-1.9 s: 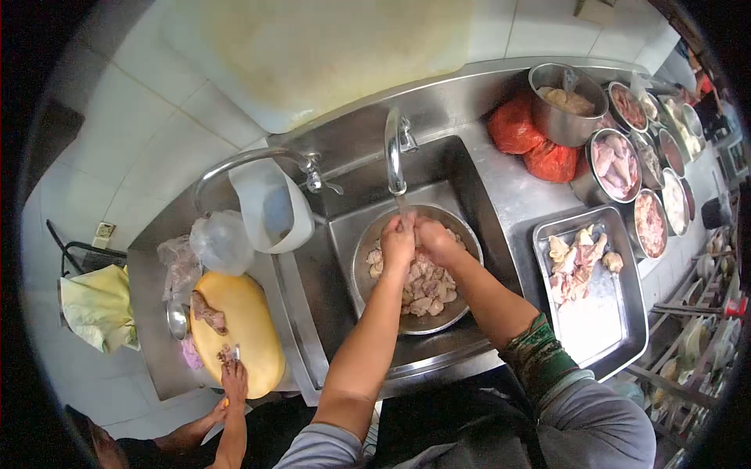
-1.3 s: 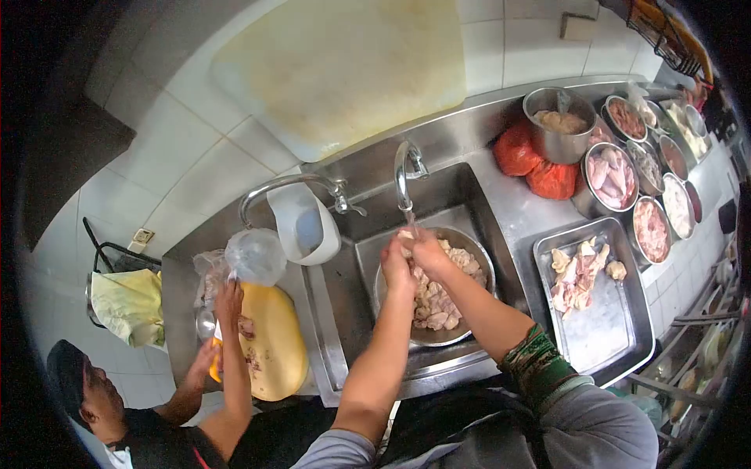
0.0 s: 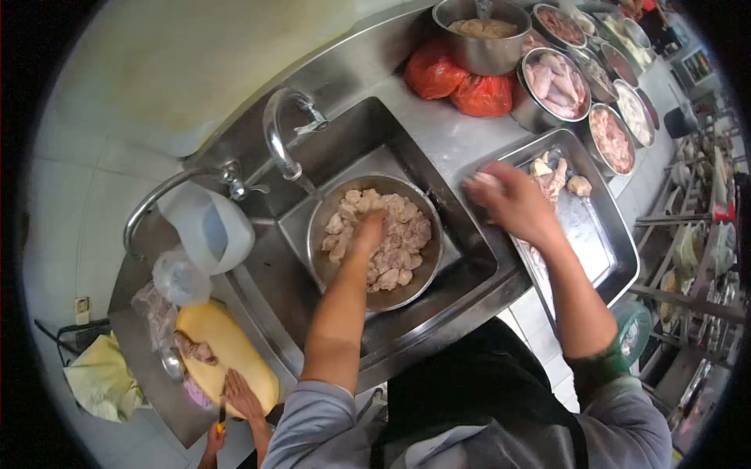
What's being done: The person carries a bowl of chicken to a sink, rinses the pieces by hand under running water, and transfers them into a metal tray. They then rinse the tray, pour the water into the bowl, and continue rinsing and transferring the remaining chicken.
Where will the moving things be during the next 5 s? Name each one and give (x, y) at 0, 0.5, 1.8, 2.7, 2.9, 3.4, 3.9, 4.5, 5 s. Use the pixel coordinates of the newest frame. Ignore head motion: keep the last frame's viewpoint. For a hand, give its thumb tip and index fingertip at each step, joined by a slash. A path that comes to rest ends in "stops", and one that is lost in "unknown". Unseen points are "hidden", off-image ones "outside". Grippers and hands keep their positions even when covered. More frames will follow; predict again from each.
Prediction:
pale chicken piece: (483, 182) hidden (571, 242) stops
pinkish chicken piece: hidden (376, 217) (371, 206) (345, 192) (337, 187) (368, 197) (564, 212) hidden hidden
handful of chicken pieces: hidden hidden hidden hidden hidden hidden hidden (366, 220) (376, 199)
left hand: (386, 221)/(382, 210) (374, 208)/(380, 208) (355, 197)/(356, 199) (339, 180)/(342, 170) (329, 179)/(334, 177) (350, 184)/(351, 183) (382, 221)/(380, 215) (366, 222)/(359, 218) (349, 199)/(360, 205)
right hand: (475, 190)/(481, 184) (550, 205)/(555, 181) (368, 204)/(377, 200) (351, 178)/(340, 177) (340, 180)/(330, 181) (380, 209)/(377, 197) (558, 213)/(562, 200) (366, 194)/(361, 201) (376, 198)/(378, 188)

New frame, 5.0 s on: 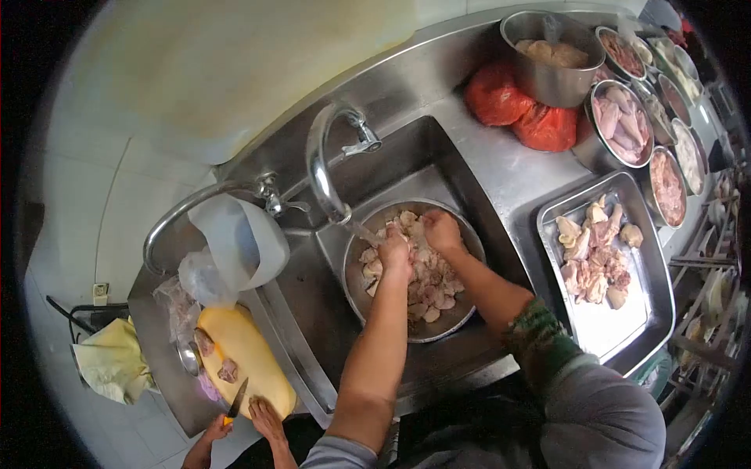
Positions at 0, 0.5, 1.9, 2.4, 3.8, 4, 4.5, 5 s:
handful of chicken pieces: (422, 226) (422, 212) (352, 234) (377, 230) (435, 254) (454, 268) (626, 284) (629, 294)
left hand: (394, 224)/(405, 231) (395, 246)/(394, 243) (333, 236)/(342, 225) (353, 210)/(354, 209) (376, 247)/(371, 237) (395, 249)/(381, 232) (391, 247)/(374, 239) (401, 219)/(389, 206)
right hand: (423, 224)/(426, 213) (415, 217)/(428, 211) (360, 228)/(370, 222) (380, 226)/(379, 227) (430, 264)/(434, 250) (444, 268)/(447, 255) (618, 292)/(625, 282) (491, 285)/(494, 269)

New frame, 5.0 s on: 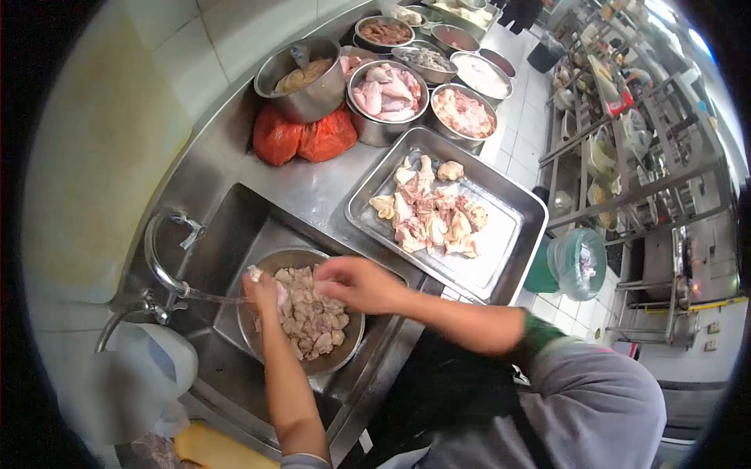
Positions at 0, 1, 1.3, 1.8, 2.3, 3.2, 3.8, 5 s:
handful of chicken pieces: (268, 285) (228, 301) (222, 318) (242, 297) (242, 297) (422, 189) (438, 185) hidden
handful of chicken pieces: hidden hidden hidden hidden hidden (280, 281) (242, 308) (256, 287)
left hand: (259, 276)/(246, 271) (228, 293)/(230, 289) (193, 315)/(217, 311) (229, 277)/(234, 271) (269, 332)/(263, 325) (287, 287)/(272, 271) (208, 306)/(225, 297) (224, 287)/(237, 278)
right hand: (324, 283)/(321, 270) (222, 291)/(226, 286) (218, 306)/(217, 304) (226, 268)/(226, 278) (243, 300)/(238, 280) (420, 223)/(420, 195) (231, 285)/(230, 286) (249, 295)/(249, 285)

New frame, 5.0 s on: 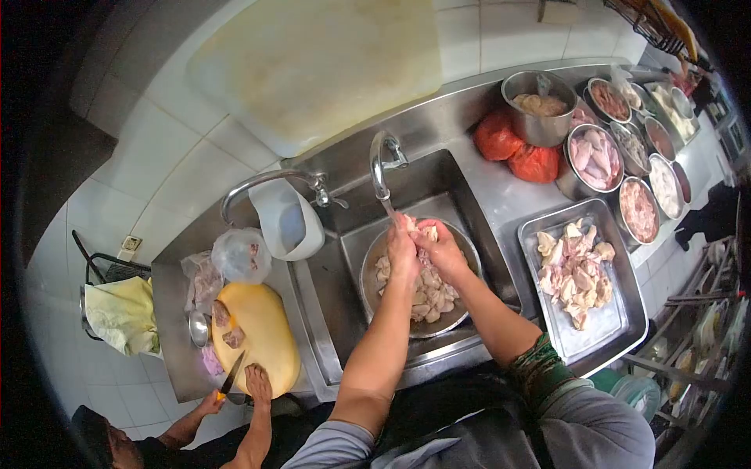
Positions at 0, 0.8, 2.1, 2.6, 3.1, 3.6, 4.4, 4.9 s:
handful of chicken pieces: (422, 232) (399, 239) (597, 262) hidden hidden hidden hidden hidden
left hand: (397, 215)/(410, 216) (392, 222)/(396, 224) (412, 217)/(418, 214) (404, 251)/(395, 257) (456, 377)/(444, 372) (628, 449)/(627, 442) (666, 456)/(668, 449) unknown
right hand: (415, 233)/(418, 227) (399, 229)/(396, 234) (582, 271)/(590, 263) (661, 451)/(659, 446) outside unknown

